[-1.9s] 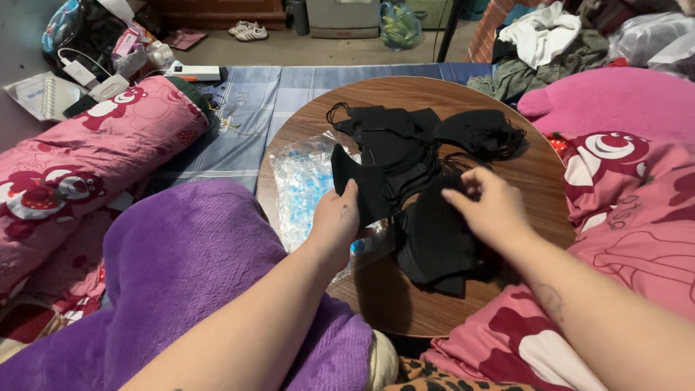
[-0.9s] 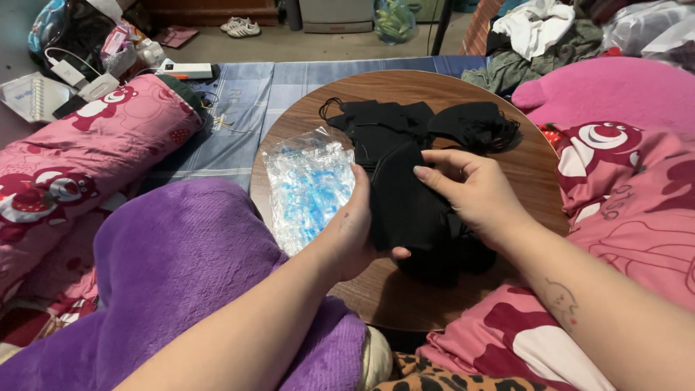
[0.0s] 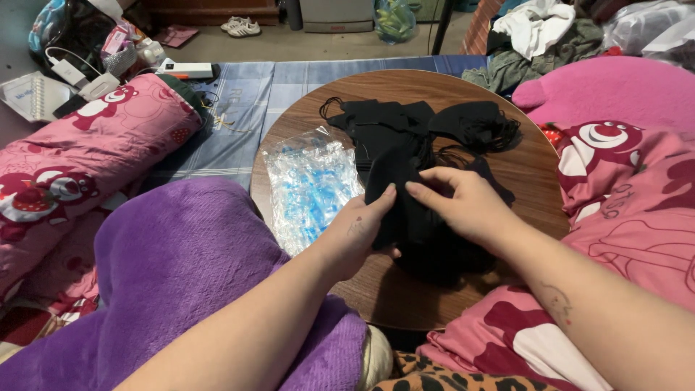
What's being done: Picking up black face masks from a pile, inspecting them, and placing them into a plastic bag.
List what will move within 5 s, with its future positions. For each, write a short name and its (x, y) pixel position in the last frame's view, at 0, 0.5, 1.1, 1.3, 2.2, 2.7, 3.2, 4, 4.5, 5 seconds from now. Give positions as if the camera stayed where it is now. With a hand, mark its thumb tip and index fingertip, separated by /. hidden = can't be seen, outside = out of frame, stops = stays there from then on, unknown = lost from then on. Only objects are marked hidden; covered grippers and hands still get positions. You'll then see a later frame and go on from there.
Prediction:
stack of black face masks: (397, 198) (372, 179) (348, 176) (350, 178) (377, 193) (385, 207) (407, 207) (403, 205) (395, 190) (346, 176)
black face mask: hidden (425, 229) (425, 229) (427, 226) (428, 193) (415, 198) (413, 204) hidden hidden hidden
left hand: (401, 182)/(404, 207) (358, 169)/(364, 190) (331, 167)/(338, 184) (334, 167)/(339, 186) (383, 179)/(382, 198) (375, 152)/(409, 191) (416, 182)/(417, 211) (413, 209)/(404, 231) (387, 177)/(393, 212) (331, 157)/(342, 185)
right hand: (406, 185)/(409, 180) (421, 189)/(431, 196) (420, 243)/(435, 197) (427, 227)/(440, 202) (434, 154)/(439, 149) (424, 165)/(430, 154) (415, 175)/(422, 162) (392, 187)/(391, 151) (406, 196)/(415, 147) (410, 238)/(425, 195)

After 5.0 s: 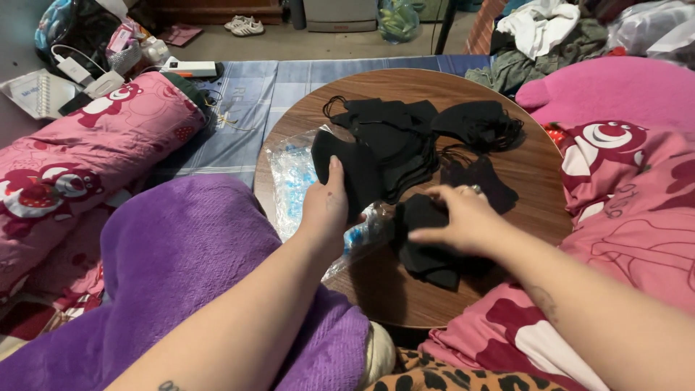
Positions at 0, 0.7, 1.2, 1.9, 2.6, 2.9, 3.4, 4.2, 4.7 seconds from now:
stack of black face masks: (350, 174) (362, 179) (364, 179) (385, 201) (407, 205) (401, 200) (385, 174) (352, 173) (357, 172)
black face mask: (427, 226) (429, 222) (431, 221) (414, 191) (413, 202) hidden hidden hidden hidden
left hand: (336, 155)/(346, 183) (348, 160)/(356, 186) (351, 158)/(357, 185) (379, 156)/(408, 201) (415, 181)/(413, 204) (415, 182)/(411, 208) (377, 169)/(380, 199) (346, 158)/(347, 181) (351, 158)/(351, 180)
right hand: (413, 236)/(428, 194) (429, 227)/(445, 198) (432, 215)/(443, 195) (426, 162)/(425, 149) (416, 172)/(420, 154) (414, 172)/(412, 158) (420, 194)/(425, 176) (424, 262)/(435, 194) (438, 208)/(449, 192)

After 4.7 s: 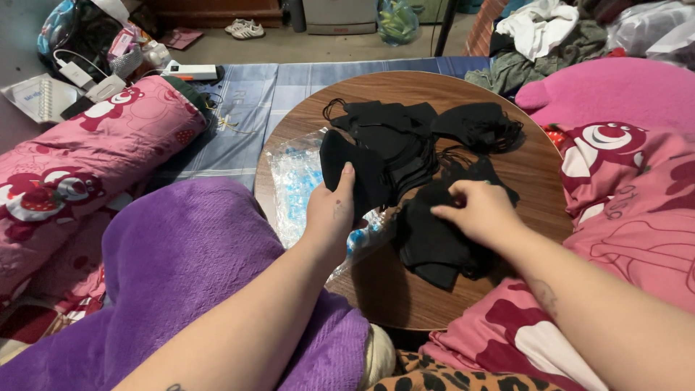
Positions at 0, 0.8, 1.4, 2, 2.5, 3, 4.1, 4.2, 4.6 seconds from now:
stack of black face masks: (357, 174) (381, 198) (395, 203) (405, 201) (403, 198) (371, 173) (360, 177) stops
black face mask: (432, 219) (413, 187) (408, 196) (409, 199) hidden hidden hidden hidden hidden
black face mask: hidden hidden hidden hidden hidden (427, 233) (427, 218) stops
left hand: (351, 160)/(351, 182) (379, 163)/(396, 199) (373, 144)/(402, 178) (409, 178)/(408, 199) (409, 183)/(406, 218) (361, 164)/(364, 194) (353, 166)/(353, 196) stops
right hand: (438, 209)/(450, 193) (421, 163)/(417, 154) (420, 173)/(418, 146) (418, 173)/(414, 157) (416, 186)/(414, 164) (420, 217)/(431, 192) (428, 234)/(445, 198) (430, 232)/(446, 198) (434, 211)/(449, 194)

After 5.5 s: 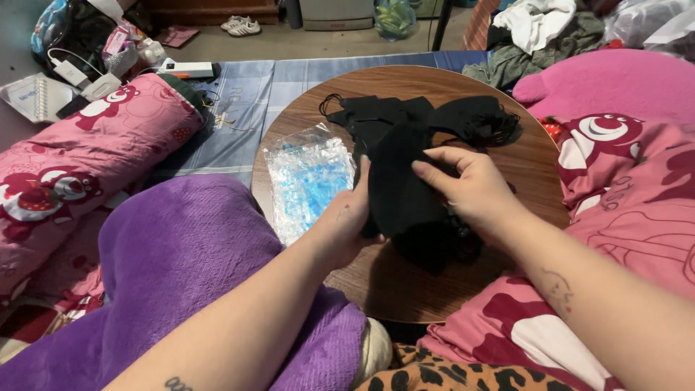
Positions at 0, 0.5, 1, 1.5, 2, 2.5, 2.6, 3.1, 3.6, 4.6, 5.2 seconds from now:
stack of black face masks: (372, 201) (374, 197) (398, 194) (396, 191) (381, 171) (324, 170) (327, 170) (344, 176) (362, 182) (399, 194) (400, 194)
black face mask: hidden hidden hidden hidden hidden (417, 212) (417, 212) (426, 208) (436, 156) (405, 188) hidden
left hand: (373, 156)/(390, 200) (341, 139)/(384, 176) (402, 159)/(402, 191) (411, 174)/(402, 205) (373, 163)/(374, 197) (315, 154)/(321, 183) (319, 156)/(325, 185) (337, 162)/(336, 191) (361, 163)/(353, 193) (413, 168)/(401, 189) (422, 196)/(408, 216)
right hand: (413, 164)/(415, 157) (414, 167)/(419, 157) (412, 173)/(417, 158) (410, 174)/(408, 160) (424, 192)/(426, 171) (418, 225)/(435, 185) (418, 226)/(435, 185) (442, 186)/(449, 175) (464, 134)/(464, 129) (421, 157)/(424, 155) (414, 169)/(411, 160)

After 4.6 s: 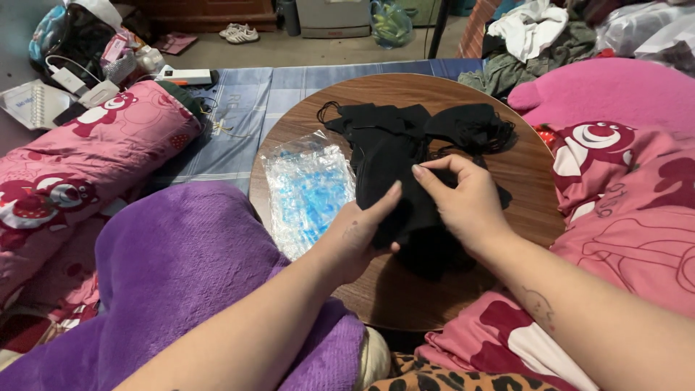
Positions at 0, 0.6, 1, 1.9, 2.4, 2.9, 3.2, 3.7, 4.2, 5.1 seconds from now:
stack of black face masks: (396, 201) (397, 201) (399, 211) (358, 179) (346, 180) (341, 180) (350, 183) (370, 207) (376, 207) (397, 212)
black face mask: hidden hidden hidden (418, 220) (421, 214) (433, 196) (447, 154) (402, 193) (400, 199) hidden
left hand: (410, 176)/(398, 196) (419, 203)/(406, 223) (411, 215)/(397, 238) (342, 163)/(354, 200) (334, 163)/(341, 193) (326, 160)/(331, 191) (338, 161)/(341, 193) (376, 169)/(389, 213) (356, 156)/(390, 197) (409, 188)/(406, 222)
right hand: (417, 165)/(421, 162) (411, 177)/(408, 167) (394, 192)/(390, 174) (413, 238)/(426, 193) (428, 207)/(441, 191) (451, 172)/(460, 167) (469, 143)/(476, 133) (409, 173)/(416, 161) (404, 186)/(411, 168) (403, 182)/(403, 164)

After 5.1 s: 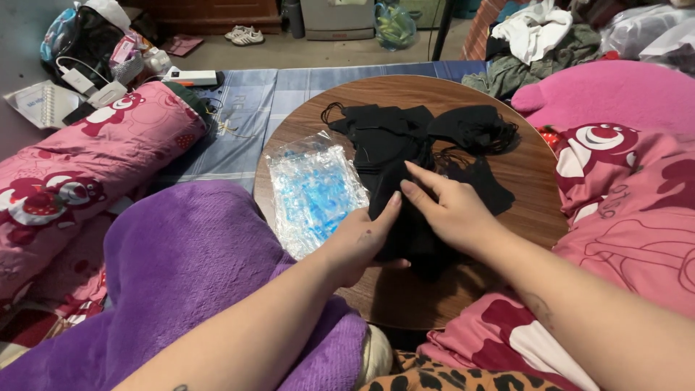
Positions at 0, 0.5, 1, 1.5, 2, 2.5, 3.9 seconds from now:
stack of black face masks: (400, 212) (403, 213) (398, 204) (380, 180) (349, 182) (356, 185) (374, 197)
black face mask: hidden hidden hidden hidden (419, 219) (422, 212) (431, 173)
left hand: (412, 187)/(409, 222) (411, 214)/(397, 232) (408, 205)/(396, 231) (364, 165)/(368, 199) (339, 166)/(340, 195) (346, 171)/(341, 200) (386, 170)/(375, 203)
right hand: (406, 182)/(407, 165) (386, 189)/(380, 169) (397, 185)/(401, 153) (414, 200)/(420, 187) (414, 250)/(427, 196) (418, 248)/(435, 183) (437, 152)/(445, 140)

